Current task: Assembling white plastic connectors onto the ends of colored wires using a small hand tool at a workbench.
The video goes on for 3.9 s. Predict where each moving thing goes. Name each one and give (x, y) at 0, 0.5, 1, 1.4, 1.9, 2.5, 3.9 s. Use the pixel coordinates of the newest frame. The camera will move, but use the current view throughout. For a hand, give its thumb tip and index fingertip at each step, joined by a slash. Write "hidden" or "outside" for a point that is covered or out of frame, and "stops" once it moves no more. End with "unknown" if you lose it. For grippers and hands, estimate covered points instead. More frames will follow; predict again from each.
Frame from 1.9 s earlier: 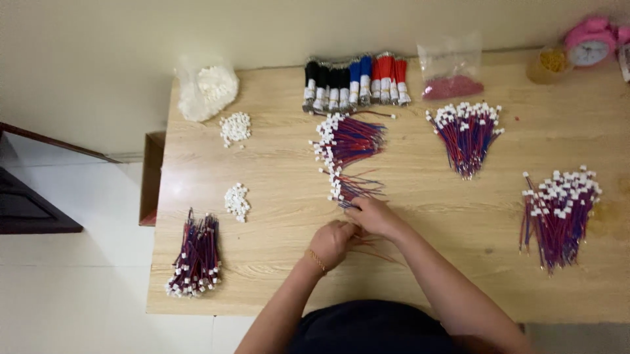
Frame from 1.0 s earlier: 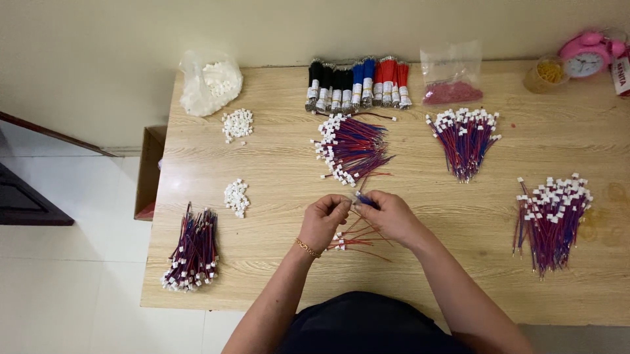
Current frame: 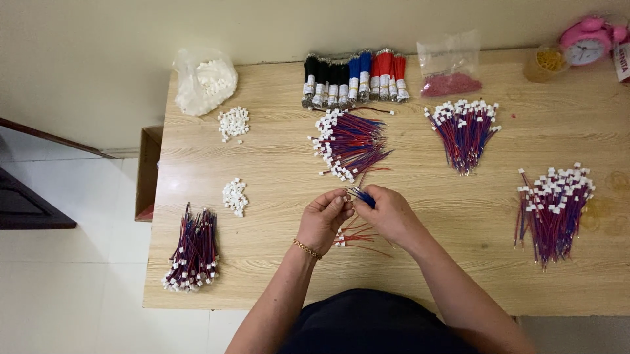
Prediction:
bunch of blue wires: (364, 198) (363, 195) (415, 160) (379, 196) (367, 203) stops
red wire with white connector: hidden hidden (354, 218) (354, 221) (352, 206) (353, 210) (356, 205)
left hand: (341, 199)/(344, 192) (347, 201)/(349, 194) (343, 194)/(345, 181) (343, 231)/(341, 228) (348, 209)/(350, 203) (344, 204)/(348, 201) (351, 203)/(354, 201)
right hand: (355, 202)/(361, 204) (355, 204)/(362, 202) (408, 158)/(401, 159) (374, 201)/(372, 197) (362, 206)/(361, 206) (362, 208)/(363, 205) (356, 204)/(360, 200)

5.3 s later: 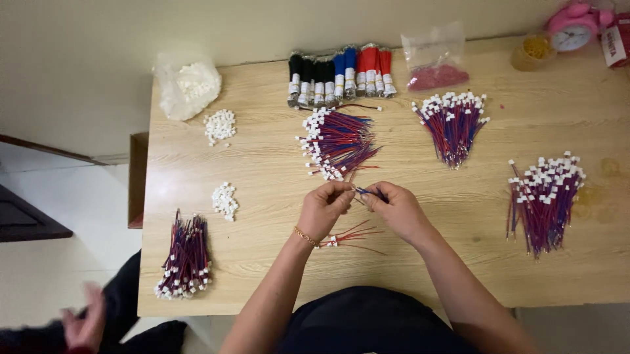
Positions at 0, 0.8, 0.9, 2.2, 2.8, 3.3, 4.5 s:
bunch of blue wires: (372, 194) (374, 193) (372, 193) (364, 198) (370, 192) (364, 196) (359, 194)
left hand: (352, 195)/(352, 188) (342, 195)/(349, 190) (342, 195)/(348, 190) (341, 193)/(346, 195) (343, 192)/(350, 192) (344, 195)/(351, 193) (337, 233)/(333, 225)

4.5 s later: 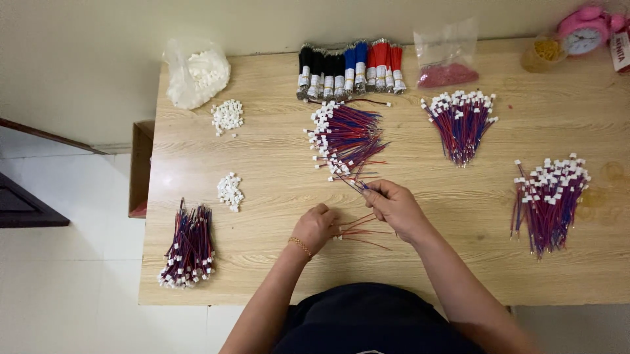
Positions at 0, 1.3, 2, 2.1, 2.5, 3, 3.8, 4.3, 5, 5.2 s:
bunch of blue wires: (366, 188) (371, 189) (370, 184) (369, 186) (369, 192) (374, 190) (373, 189) (366, 190) (388, 179) (365, 192)
red wire with white connector: (354, 221) (354, 191) (353, 191) (353, 191) (351, 192) (354, 192) (354, 192) (353, 195) (350, 206) (350, 206)
left hand: (340, 228)/(336, 220) (344, 191)/(352, 187) (344, 190)/(352, 186) (345, 190)/(352, 186) (344, 189)/(350, 186) (346, 189)/(353, 186) (346, 190)/(352, 186) (349, 194)/(355, 189) (340, 232)/(340, 224) (341, 228)/(340, 223)
right hand: (365, 190)/(363, 190) (361, 194)/(365, 190) (362, 190)/(364, 182) (360, 189)/(360, 184) (361, 195)/(362, 190) (363, 193)/(367, 189) (362, 194)/(365, 190) (356, 195)/(361, 192) (386, 180)/(384, 186) (366, 195)/(365, 196)

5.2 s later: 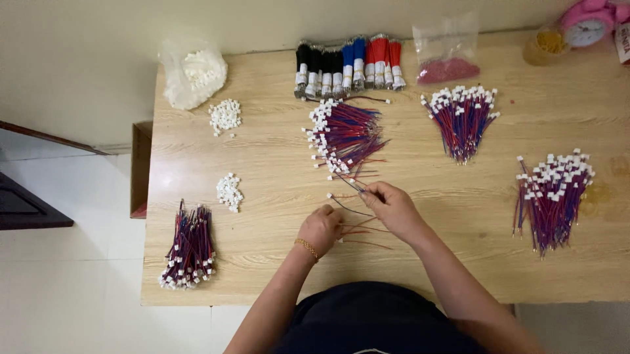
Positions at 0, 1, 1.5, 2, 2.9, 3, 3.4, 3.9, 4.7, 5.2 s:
bunch of blue wires: (364, 191) (370, 194) (370, 194) (371, 194) (362, 194) (367, 183) (390, 177) (367, 191) (375, 192) (375, 191)
red wire with white connector: (357, 223) (355, 211) (355, 210) (355, 209) (353, 206) (353, 196) (352, 195) (352, 195) hidden hidden
red wire with white connector: hidden (350, 232) (350, 232) (350, 232) (350, 232) (350, 232) (351, 226) (353, 215) (357, 191) (361, 189)
left hand: (341, 227)/(340, 222) (352, 196)/(352, 194) (354, 197)/(352, 195) (344, 195)/(351, 190) (345, 198)/(349, 192) (345, 195)/(348, 188) (341, 251)/(341, 238) (339, 225)/(342, 222) (346, 194)/(348, 181) (349, 195)/(350, 188)
right hand: (365, 194)/(365, 195) (362, 196)/(363, 199) (360, 199)/(362, 197) (360, 198)/(363, 194) (354, 198)/(356, 194) (362, 185)/(367, 191) (387, 178)/(385, 180) (366, 193)/(362, 192) stops

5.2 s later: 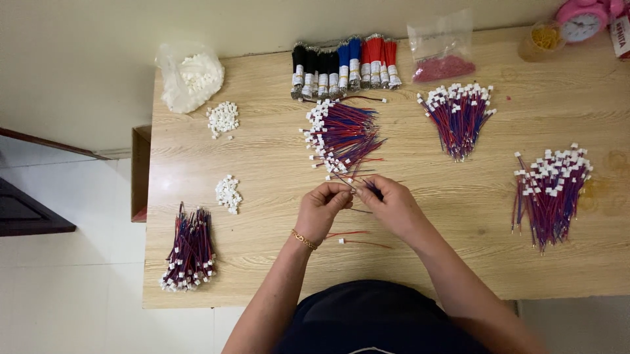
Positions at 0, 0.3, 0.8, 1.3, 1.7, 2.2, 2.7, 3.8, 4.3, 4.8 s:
red wire with white connector: (366, 243) (366, 243) (366, 243) (366, 243) (366, 243) (366, 243) (368, 243) (354, 197) stops
left hand: (348, 194)/(348, 187) (344, 191)/(343, 181) (345, 195)/(344, 183) (346, 195)/(343, 182) (346, 195)/(344, 182) (348, 193)/(346, 183) (342, 248)/(342, 240) (348, 195)/(351, 189) stops
right hand: (360, 191)/(360, 192) (360, 195)/(363, 192) (360, 194)/(365, 188) (361, 196)/(365, 192) (360, 196)/(365, 192) (369, 180)/(367, 182) (378, 188)/(376, 188) (362, 198)/(363, 196) stops

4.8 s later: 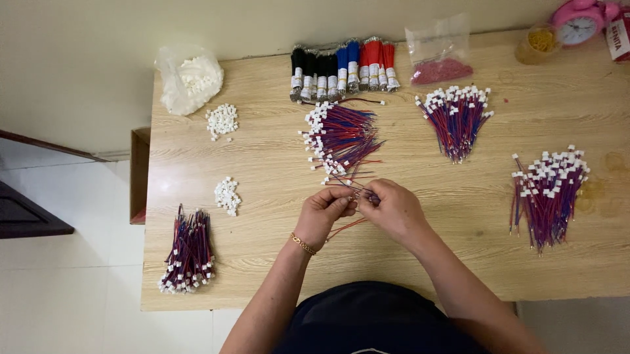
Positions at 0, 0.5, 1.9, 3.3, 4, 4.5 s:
bunch of blue wires: (371, 197) (368, 195) (368, 198) (365, 203) (380, 174) (369, 196)
red wire with white connector: (346, 225) (346, 225) (346, 228) (349, 202) (350, 192) (350, 192)
red wire with white connector: (345, 228) (345, 228) (345, 228) (345, 228) (346, 228) (325, 234)
left hand: (347, 199)/(351, 192) (347, 198)/(351, 190) (326, 233)/(323, 228) (345, 204)/(348, 196) (336, 251)/(325, 236) (326, 237)/(327, 233)
right hand: (359, 201)/(365, 199) (358, 201)/(363, 199) (363, 204)/(362, 200) (353, 204)/(358, 202) (378, 181)/(375, 171) (359, 195)/(358, 193)

